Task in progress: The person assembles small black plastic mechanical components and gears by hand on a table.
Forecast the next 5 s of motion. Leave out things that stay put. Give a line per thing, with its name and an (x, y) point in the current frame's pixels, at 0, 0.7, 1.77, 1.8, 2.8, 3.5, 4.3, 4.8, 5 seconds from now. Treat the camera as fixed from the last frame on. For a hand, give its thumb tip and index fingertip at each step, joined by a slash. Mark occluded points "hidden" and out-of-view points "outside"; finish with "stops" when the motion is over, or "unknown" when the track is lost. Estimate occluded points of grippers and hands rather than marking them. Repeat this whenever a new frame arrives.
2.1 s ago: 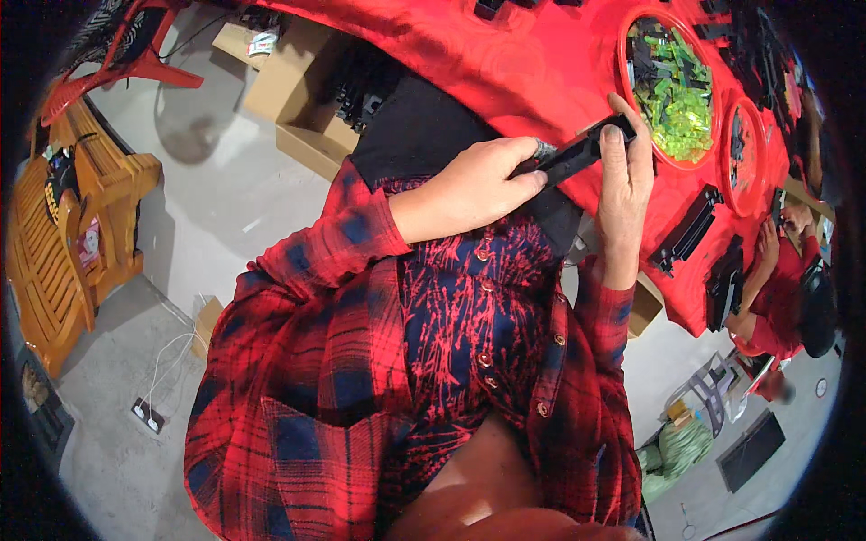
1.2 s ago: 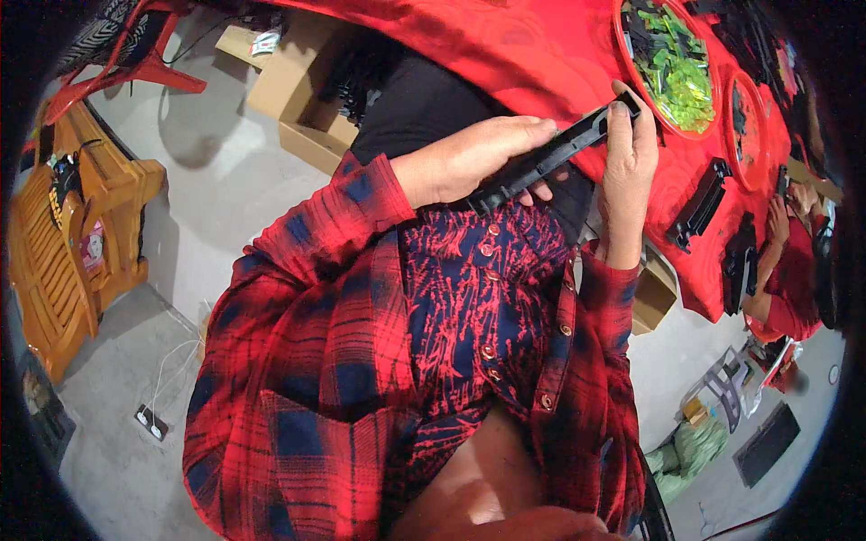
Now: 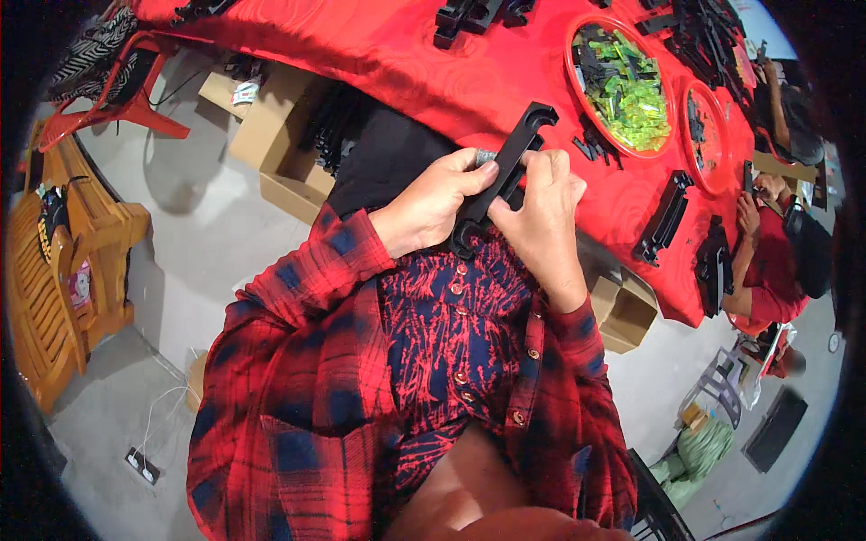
long black plastic housing: (502, 176) (508, 165) (513, 155) (513, 155) (535, 158) (531, 161) (509, 163) (508, 154) (512, 154)
left hand: (497, 165)/(511, 164) (499, 157)/(512, 151) (501, 147)/(511, 145) (501, 147)/(510, 145) (521, 171)/(525, 177) (519, 173)/(504, 168) (502, 141)/(524, 154) (502, 148)/(515, 151) (502, 145)/(511, 145)
right hand: (502, 199)/(525, 159) (503, 194)/(529, 156) (508, 181)/(530, 147) (507, 181)/(530, 147) (571, 140)/(593, 116) (557, 146)/(593, 123) (558, 151)/(575, 131) (504, 184)/(526, 143) (506, 183)/(530, 145)

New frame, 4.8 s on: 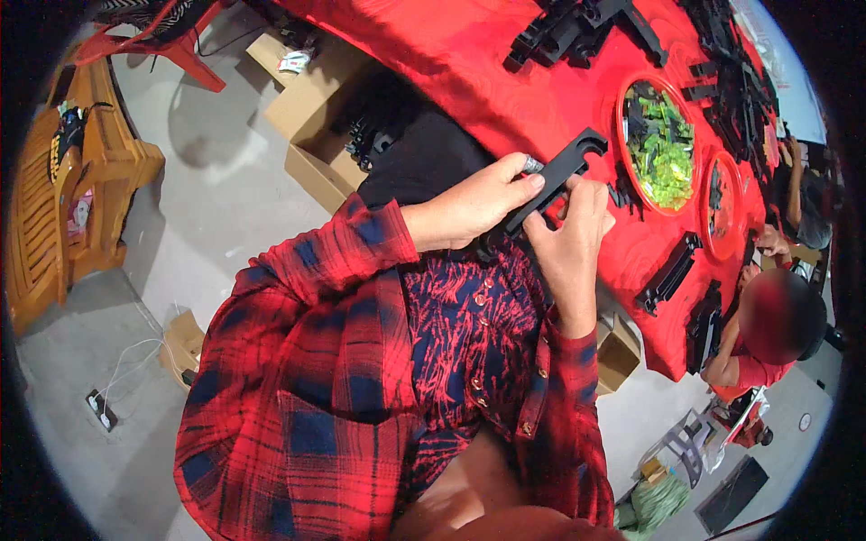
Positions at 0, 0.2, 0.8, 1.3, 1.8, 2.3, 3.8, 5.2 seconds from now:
long black plastic housing: (544, 187) (548, 187) (541, 167) (355, 140) hidden hidden hidden hidden
long black plastic housing: hidden hidden hidden hidden (526, 37) (526, 37) (527, 16) (576, 132)
left hand: (541, 179)/(550, 184) (541, 177)/(548, 178) (525, 160)/(526, 160) (360, 148)/(339, 140) (364, 152)/(354, 133) (369, 138)/(359, 123) (534, 40)/(511, 2) (586, 136)/(589, 123)
right hand: (533, 214)/(564, 180) (536, 213)/(567, 183) (533, 196)/(556, 164) (579, 156)/(579, 145) (558, 175)/(555, 157) (552, 189)/(556, 170) (544, 177)/(549, 157) (667, 112)/(669, 109)

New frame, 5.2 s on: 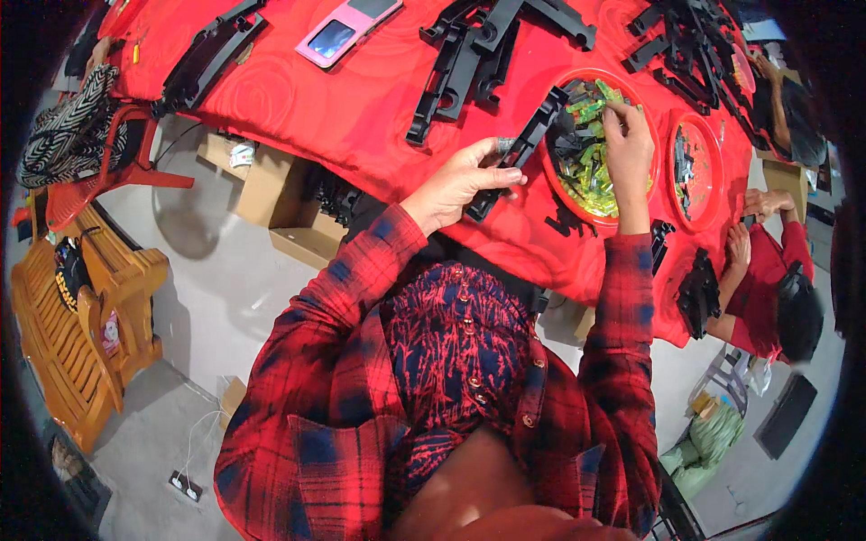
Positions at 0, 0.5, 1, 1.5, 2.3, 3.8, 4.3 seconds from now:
small yellow-green level vial: hidden (532, 145) (517, 152) (512, 158) (512, 154) hidden (506, 158)
left hand: (516, 171)/(523, 149) (497, 154)/(521, 147) (501, 154)/(520, 148) (504, 154)/(520, 149) (504, 153)/(520, 142) (502, 155)/(522, 149) (497, 151)/(516, 141)
right hand: (608, 111)/(612, 105) (548, 137)/(549, 127) (528, 141)/(531, 137) (523, 147)/(524, 142) (524, 150)/(523, 137) (523, 153)/(526, 154) (516, 154)/(526, 136)

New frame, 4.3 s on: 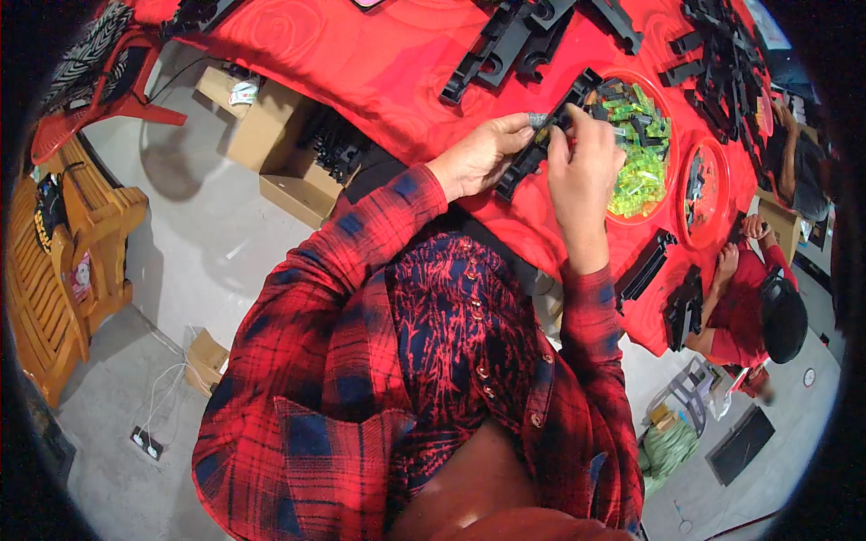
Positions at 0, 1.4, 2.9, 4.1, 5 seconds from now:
long black plastic housing: (547, 135) (532, 134) (535, 141) (524, 145) (499, 197)
small yellow-green level vial: (543, 137) hidden hidden hidden (497, 191)
left hand: (534, 128)/(552, 123) (522, 109)/(548, 118) (524, 121)/(541, 135) (514, 121)/(533, 138) (483, 178)/(515, 198)
right hand: (555, 135)/(569, 120) (531, 142)/(530, 123) (539, 132)/(538, 141) (520, 171)/(534, 139) (612, 136)/(615, 127)

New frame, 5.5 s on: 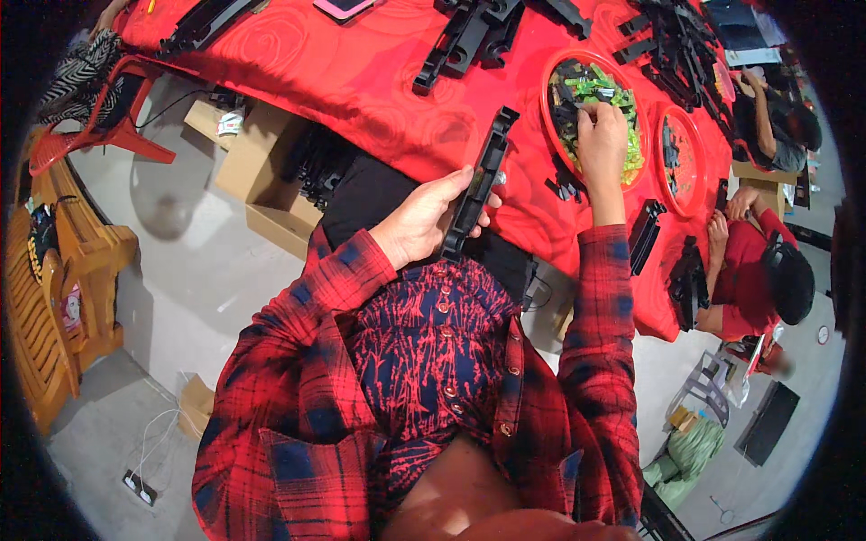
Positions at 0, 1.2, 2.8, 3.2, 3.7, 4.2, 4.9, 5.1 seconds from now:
long black plastic housing: (480, 183) (482, 186) (489, 190) (489, 190) (497, 191) (501, 196) (505, 187) (506, 189)
small flat black plastic strip: (587, 108) (522, 209) (551, 193) (551, 201) hidden hidden hidden hidden
left hand: (466, 166)/(498, 181) (504, 210)/(515, 189) (476, 168)/(519, 184) (476, 171)/(516, 182) (486, 181)/(513, 181) (487, 185)/(513, 186) stops
right hand: (583, 112)/(587, 110) (541, 209)/(532, 186) (570, 199)/(568, 185) (554, 207)/(548, 191) (508, 199)/(514, 192) (494, 198)/(496, 198) (503, 192)/(498, 183) (493, 195)/(493, 184)

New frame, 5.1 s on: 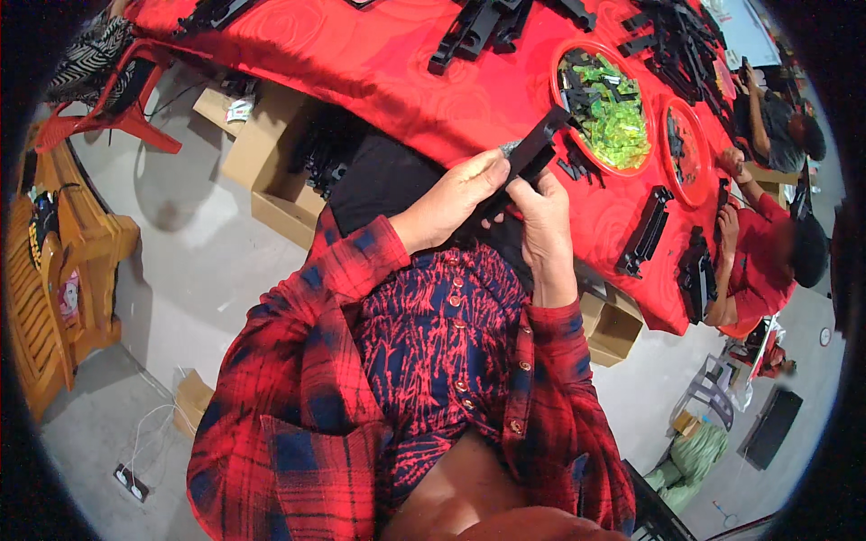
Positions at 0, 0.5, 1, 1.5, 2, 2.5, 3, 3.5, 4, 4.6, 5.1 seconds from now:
long black plastic housing: (521, 165) (495, 151) (492, 152) (491, 157) (488, 159) (489, 157) stops
small flat black plastic strip: hidden (557, 158) (530, 129) (503, 140) (487, 148) (490, 149) (483, 154) (485, 153) (488, 151) stops
left hand: (504, 163)/(524, 161) (479, 137)/(511, 147) (480, 138)/(506, 152) (474, 141)/(501, 159) (472, 141)/(498, 156) (473, 141)/(497, 155) (473, 141)/(494, 155) (473, 140)/(494, 153) (476, 140)/(499, 157) (474, 142)/(494, 156) (475, 140)/(501, 153)
right hand: (509, 171)/(507, 161) (556, 168)/(552, 149) (540, 134)/(539, 134) (515, 138)/(520, 139) (502, 137)/(499, 130) (501, 131)/(501, 129) (497, 134)/(501, 134) (500, 132)/(507, 132) (503, 129)/(510, 130) (499, 128)/(505, 129) (519, 143)/(510, 123)

